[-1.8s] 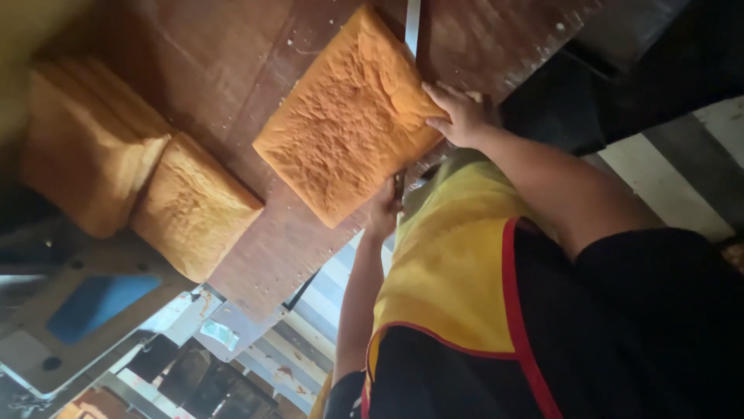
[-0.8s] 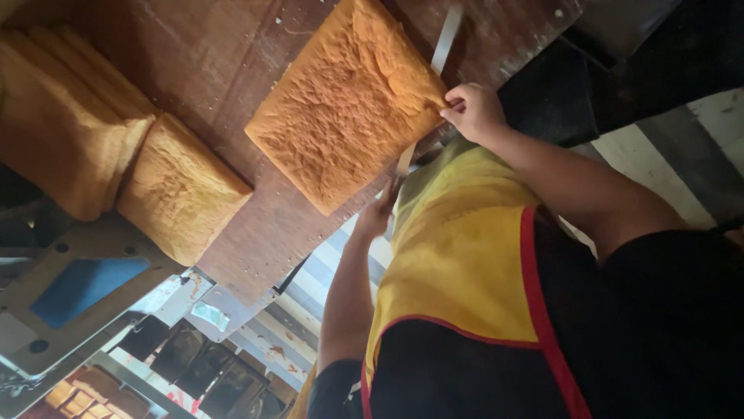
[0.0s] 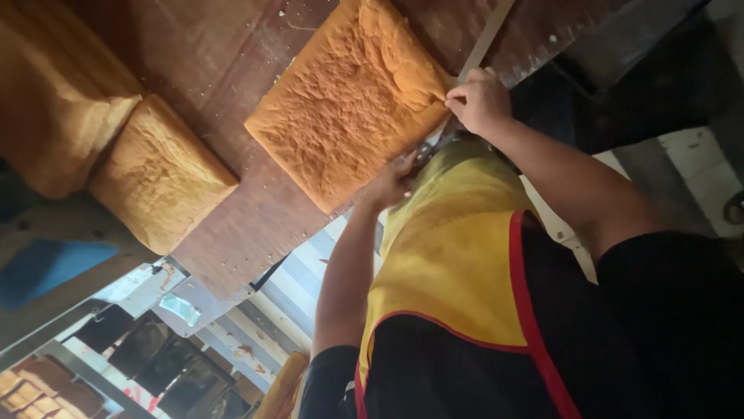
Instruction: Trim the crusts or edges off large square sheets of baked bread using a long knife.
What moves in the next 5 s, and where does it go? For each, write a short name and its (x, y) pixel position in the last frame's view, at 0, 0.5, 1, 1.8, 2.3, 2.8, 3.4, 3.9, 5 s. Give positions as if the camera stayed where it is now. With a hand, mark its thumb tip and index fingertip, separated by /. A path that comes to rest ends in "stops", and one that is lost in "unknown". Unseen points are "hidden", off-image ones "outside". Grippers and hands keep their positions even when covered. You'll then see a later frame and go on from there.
darker orange-brown bread sheet: (349, 102) (350, 100) (324, 108) (383, 81) (374, 41) (321, 60) (135, 166) (145, 155) (147, 183)
long bread knife with wooden handle: (463, 84) (429, 138) outside outside stops
left hand: (410, 184)/(416, 147) (373, 211)/(382, 190) (454, 89)/(465, 63) (444, 132)/(441, 128) (329, 126)/(330, 124) (250, 157)/(214, 143) (91, 297)/(83, 321) (130, 236)/(132, 239) outside
right hand: (447, 103)/(450, 97) (446, 92)/(450, 87) (495, 24)/outside (444, 74)/(459, 23) (488, 6)/(477, 11) (403, 19)/(384, 4) (212, 174)/(202, 156) (427, 43)/(428, 31) outside

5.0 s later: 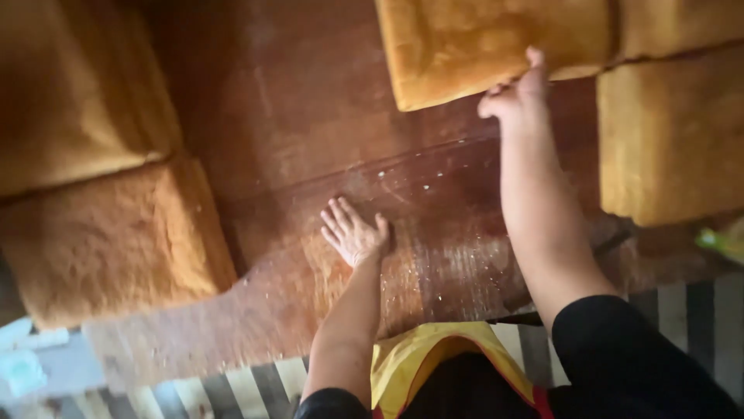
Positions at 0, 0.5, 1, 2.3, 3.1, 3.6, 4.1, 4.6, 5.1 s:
lighter golden bread sheet: (494, 42) (478, 76) (371, 321) (357, 302) (357, 302) (325, 296) (334, 299) (325, 301) (354, 301)
long bread knife with wooden handle: (589, 265) (589, 265) (589, 265) (337, 325) (296, 317) (335, 332) (323, 287) (309, 281) (336, 342)
left hand: (379, 217)/(336, 199) (369, 210)/(330, 194) (283, 336)/(275, 331) outside outside outside outside outside/(263, 402) outside/(282, 403)
right hand: (518, 56)/(506, 66) (489, 102)/(480, 93) outside/(410, 417) (351, 407)/(341, 381) (313, 349)/(305, 316) (263, 392)/(237, 358) (262, 393)/(238, 359) (250, 402)/(232, 366) (259, 331)/(247, 296)

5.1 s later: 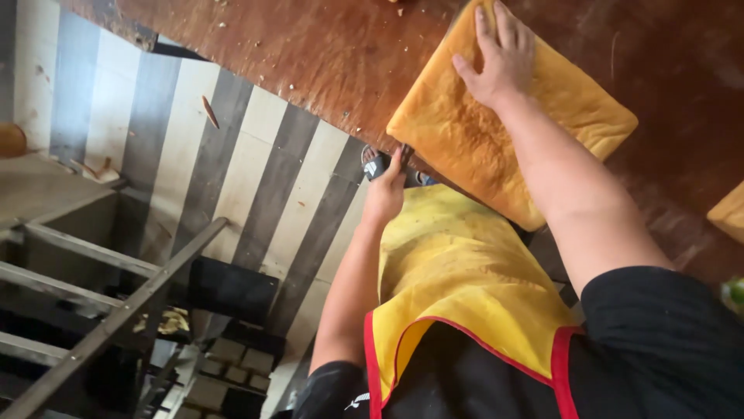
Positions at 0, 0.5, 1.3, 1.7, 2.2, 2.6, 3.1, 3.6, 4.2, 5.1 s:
lighter golden bread sheet: (511, 114) (520, 112) (517, 120) (524, 109) (519, 117) (520, 110) (521, 118) (526, 120) (515, 123) (516, 127)
long bread knife with wooden handle: (413, 137) (414, 138) (408, 165) (471, 80) (459, 96) (424, 150) (423, 175) (434, 173) stops
left hand: (402, 177)/(398, 149) (406, 167)/(406, 137) (388, 205)/(390, 180) (420, 161)/(423, 151) (396, 191)/(398, 168) (416, 174)/(422, 148) (402, 213)/(406, 186) (408, 221)/(413, 194) (412, 203)/(419, 176) (407, 208)/(413, 183)
right hand: (458, 60)/(483, 7) (457, 69)/(479, 18) (463, 65)/(466, 28) (462, 62)/(471, 23) (429, 163)/(429, 132) (420, 158)/(424, 123) (426, 146)/(422, 116) (424, 137)/(422, 108) (481, 180)/(508, 134) (477, 178)/(481, 145)

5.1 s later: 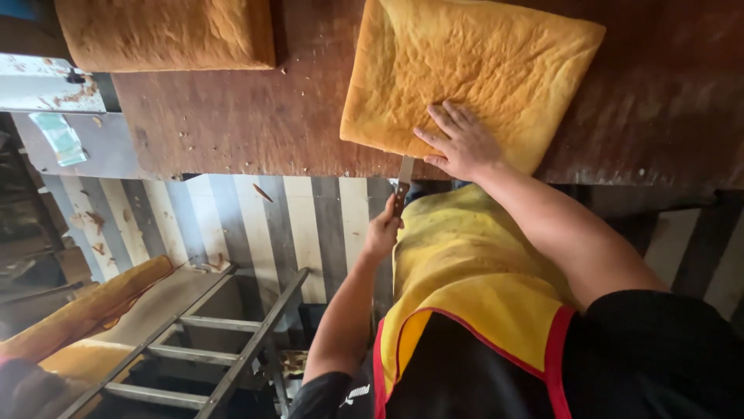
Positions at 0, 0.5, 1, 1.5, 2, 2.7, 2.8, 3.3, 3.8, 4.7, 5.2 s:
lighter golden bread sheet: (471, 84) (471, 84) (477, 87) (480, 79) (412, 90) (412, 81) (413, 82) (411, 79) (408, 71) (410, 79) (414, 77)
long bread knife with wooden handle: (407, 165) (408, 167) (419, 164) (422, 146) (380, 164) (387, 159) (388, 157) (393, 156) (394, 156) (397, 170) (399, 169)
left hand: (394, 212)/(391, 187) (394, 222)/(392, 196) (400, 226)/(401, 198) (406, 191)/(404, 163) (378, 211)/(373, 186) (386, 190)/(378, 163) (387, 181)/(379, 154) (392, 187)/(383, 160) (393, 184)/(386, 155) (390, 216)/(385, 186) (391, 214)/(386, 182)
right hand: (425, 160)/(415, 128) (421, 160)/(416, 122) (422, 147)/(420, 116) (564, 99)/(631, 79) (415, 163)/(424, 113) (409, 171)/(401, 134) (408, 171)/(401, 135) (402, 166)/(400, 132) stops

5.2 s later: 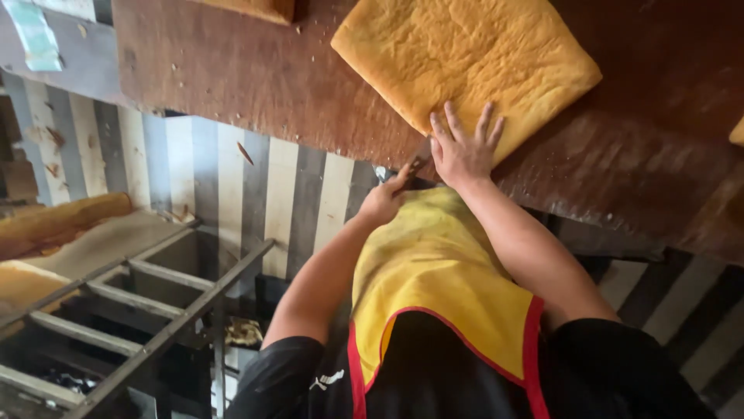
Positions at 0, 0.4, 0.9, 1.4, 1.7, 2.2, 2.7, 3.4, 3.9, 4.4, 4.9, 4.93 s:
lighter golden bread sheet: (465, 58) (477, 68) (465, 76) (458, 79) (461, 82) (463, 81) (462, 82) (468, 86) (475, 80) (463, 90) stops
long bread knife with wooden handle: (423, 151) (430, 159) (433, 174) (419, 170) (470, 90) (477, 90) (488, 93) (434, 174) (438, 170) (442, 174) (495, 128) (502, 119)
left hand: (404, 196)/(407, 162) (410, 196)/(414, 164) (425, 210)/(425, 180) (397, 211)/(401, 185) (422, 181)/(425, 155) (417, 183)/(426, 152) (425, 185)/(433, 156) (402, 214)/(412, 188) (411, 202)/(423, 180) (412, 201)/(428, 174) (413, 195)/(426, 167) (418, 191)/(431, 164)
right hand: (432, 143)/(432, 116) (540, 98)/(588, 75) (534, 99)/(600, 67) (528, 94)/(588, 69) (532, 96)/(589, 72) (536, 92)/(591, 68) (539, 94)/(587, 68) (552, 96)/(588, 73) (553, 94)/(591, 70) (547, 97)/(579, 68) (553, 97)/(585, 67) (554, 96)/(587, 66)

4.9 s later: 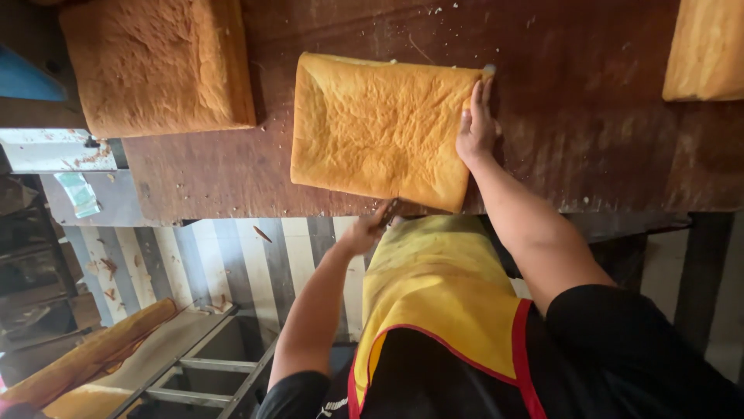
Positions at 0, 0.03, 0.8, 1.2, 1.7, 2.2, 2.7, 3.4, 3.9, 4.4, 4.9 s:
lighter golden bread sheet: (386, 130) (386, 130) (389, 129) (401, 138) (405, 139) (400, 138) (417, 132) (414, 136) (411, 137) (413, 138) (375, 150)
long bread knife with wooden handle: (432, 151) (436, 141) (455, 128) (445, 149) (455, 153) (465, 150) (419, 199) (427, 205) (469, 201) (476, 222) (493, 165)
left hand: (380, 232)/(384, 203) (382, 227)/(388, 199) (403, 204)/(405, 192) (400, 221)/(402, 199) (406, 223)/(411, 200) (406, 214)/(412, 194) (358, 245)/(365, 227) (348, 258)/(360, 240) (397, 243)/(408, 222) (456, 233)/(471, 219) (427, 238)/(442, 218)
right hand: (465, 111)/(478, 80) (466, 111)/(478, 79) (450, 143)/(481, 102) (456, 210)/(468, 170) (456, 212)/(470, 170) (455, 205)/(468, 168) (481, 200)/(495, 189) (482, 198)/(492, 195) (480, 199)/(484, 197) (478, 201)/(481, 202) (474, 205)/(489, 185)

